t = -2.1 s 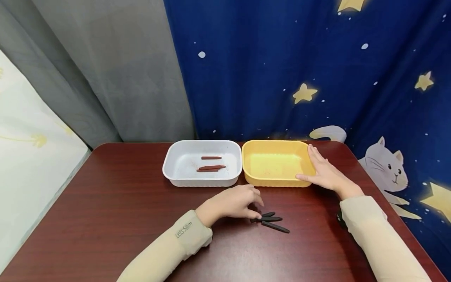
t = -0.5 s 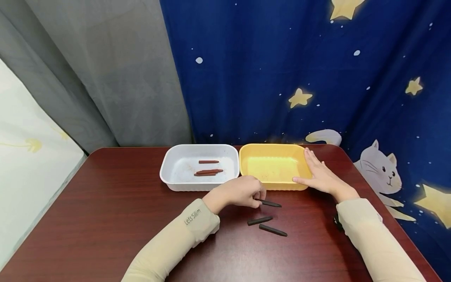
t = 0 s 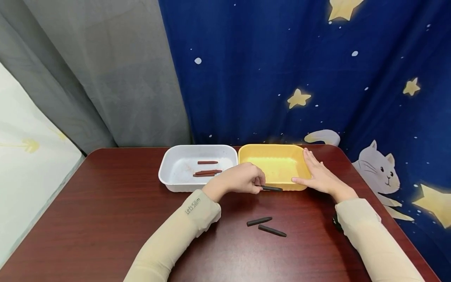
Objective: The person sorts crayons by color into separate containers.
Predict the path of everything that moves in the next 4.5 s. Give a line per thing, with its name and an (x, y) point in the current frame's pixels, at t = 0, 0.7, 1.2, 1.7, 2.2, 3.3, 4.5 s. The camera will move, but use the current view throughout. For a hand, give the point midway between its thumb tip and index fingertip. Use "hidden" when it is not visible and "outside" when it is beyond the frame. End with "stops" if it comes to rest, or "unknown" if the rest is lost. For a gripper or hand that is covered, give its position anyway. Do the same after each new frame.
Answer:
black crayon: (271, 189) (276, 170) (275, 173) (272, 176) stops
black crayon: (259, 221) (259, 221) (259, 221) (259, 221) (259, 221) (266, 219) (269, 209)
left hand: (258, 189) (263, 172) (263, 175) (262, 176) (265, 170) (257, 221) (260, 210)

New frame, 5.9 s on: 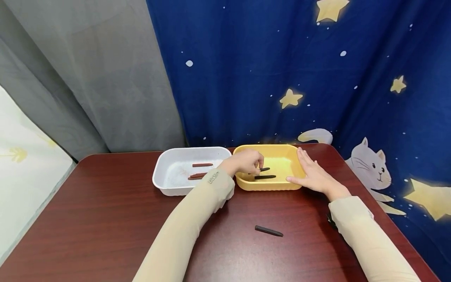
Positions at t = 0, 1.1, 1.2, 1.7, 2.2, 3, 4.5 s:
black crayon: (268, 231) (268, 231) (268, 231) (268, 231) (268, 231) (272, 232) (266, 191)
left hand: (255, 171) (256, 174) (257, 174) (270, 186) (272, 212) (266, 234) (258, 192)

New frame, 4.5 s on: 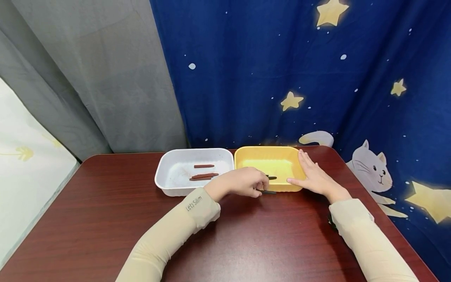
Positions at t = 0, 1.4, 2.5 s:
black crayon: (266, 192) (260, 169) (261, 174)
left hand: (259, 193) (253, 170) (253, 171)

